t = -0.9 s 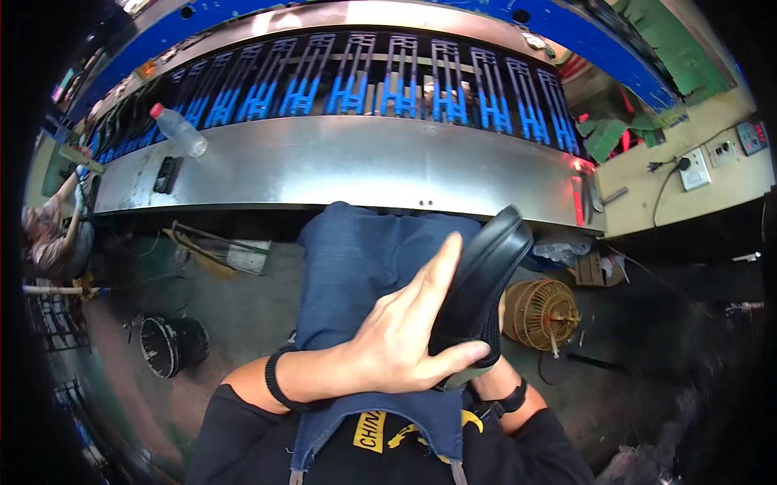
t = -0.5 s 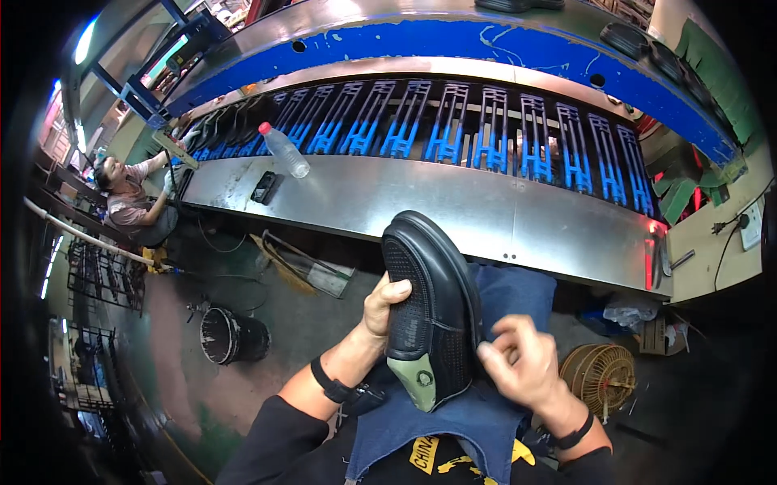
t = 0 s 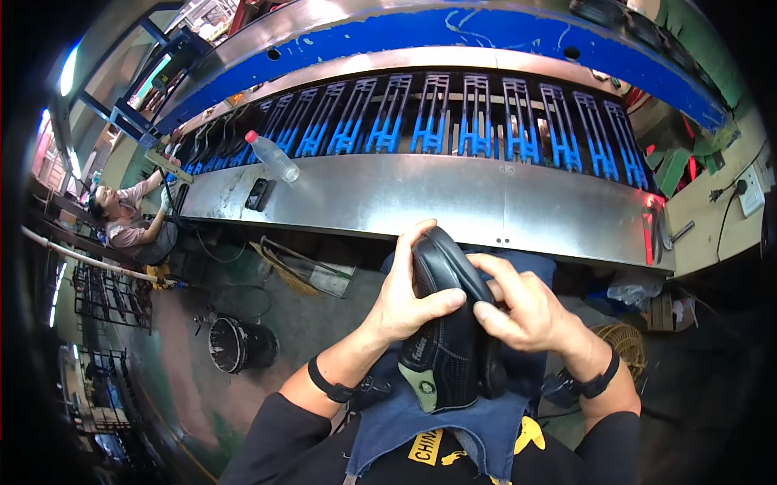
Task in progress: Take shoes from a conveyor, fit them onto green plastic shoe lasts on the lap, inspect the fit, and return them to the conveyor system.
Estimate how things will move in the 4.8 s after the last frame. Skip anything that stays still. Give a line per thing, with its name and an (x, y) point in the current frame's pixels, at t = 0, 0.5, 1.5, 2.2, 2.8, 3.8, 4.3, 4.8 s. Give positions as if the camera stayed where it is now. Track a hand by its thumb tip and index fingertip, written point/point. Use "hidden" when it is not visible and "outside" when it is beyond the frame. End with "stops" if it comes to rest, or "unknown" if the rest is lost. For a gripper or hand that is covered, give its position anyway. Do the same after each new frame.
black shoe on green last: (450, 319) (452, 330) (484, 290) (491, 230) (496, 263) (485, 312) (474, 296) (534, 312)
left hand: (457, 301)/(424, 223) (429, 260)/(460, 259) (489, 344)/(487, 342) (492, 286)/(488, 271) (494, 312)/(492, 286) (493, 323)/(477, 253) (488, 290)/(465, 242) (465, 343)/(461, 295)
right hand: (477, 311)/(471, 257) (479, 376)/(489, 328) (493, 330)/(502, 326) (499, 290)/(511, 265) (520, 286)/(497, 272) (498, 309)/(518, 248) (493, 269)/(512, 240) (581, 322)/(574, 304)

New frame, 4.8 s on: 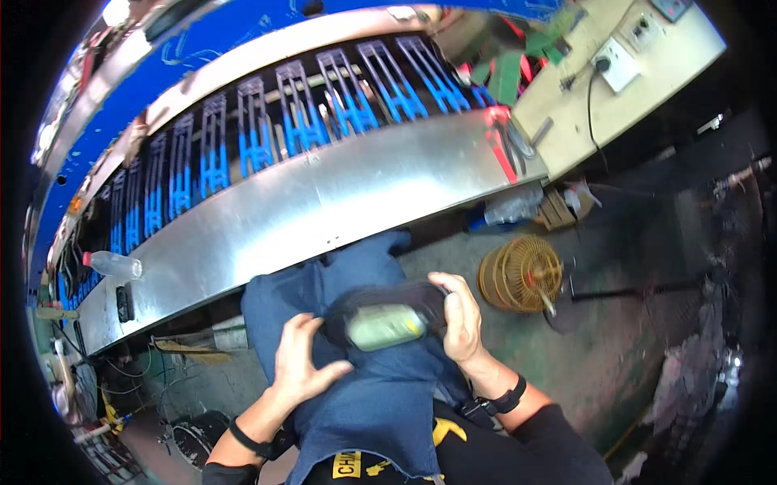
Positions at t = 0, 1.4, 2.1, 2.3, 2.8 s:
black shoe on green last: (386, 316) (353, 98) (353, 98) (353, 98) hidden
black smartphone: hidden hidden hidden (580, 211) (478, 225)
left hand: (348, 364)/(317, 323) (501, 209)/(517, 176) (504, 220)/(511, 182) (508, 219)/(516, 181) (473, 211)/(481, 215)
right hand: (449, 296)/(434, 278) (560, 226)/(565, 220) (564, 221)/(566, 218) (575, 221)/(578, 215) (480, 296)/(481, 278)

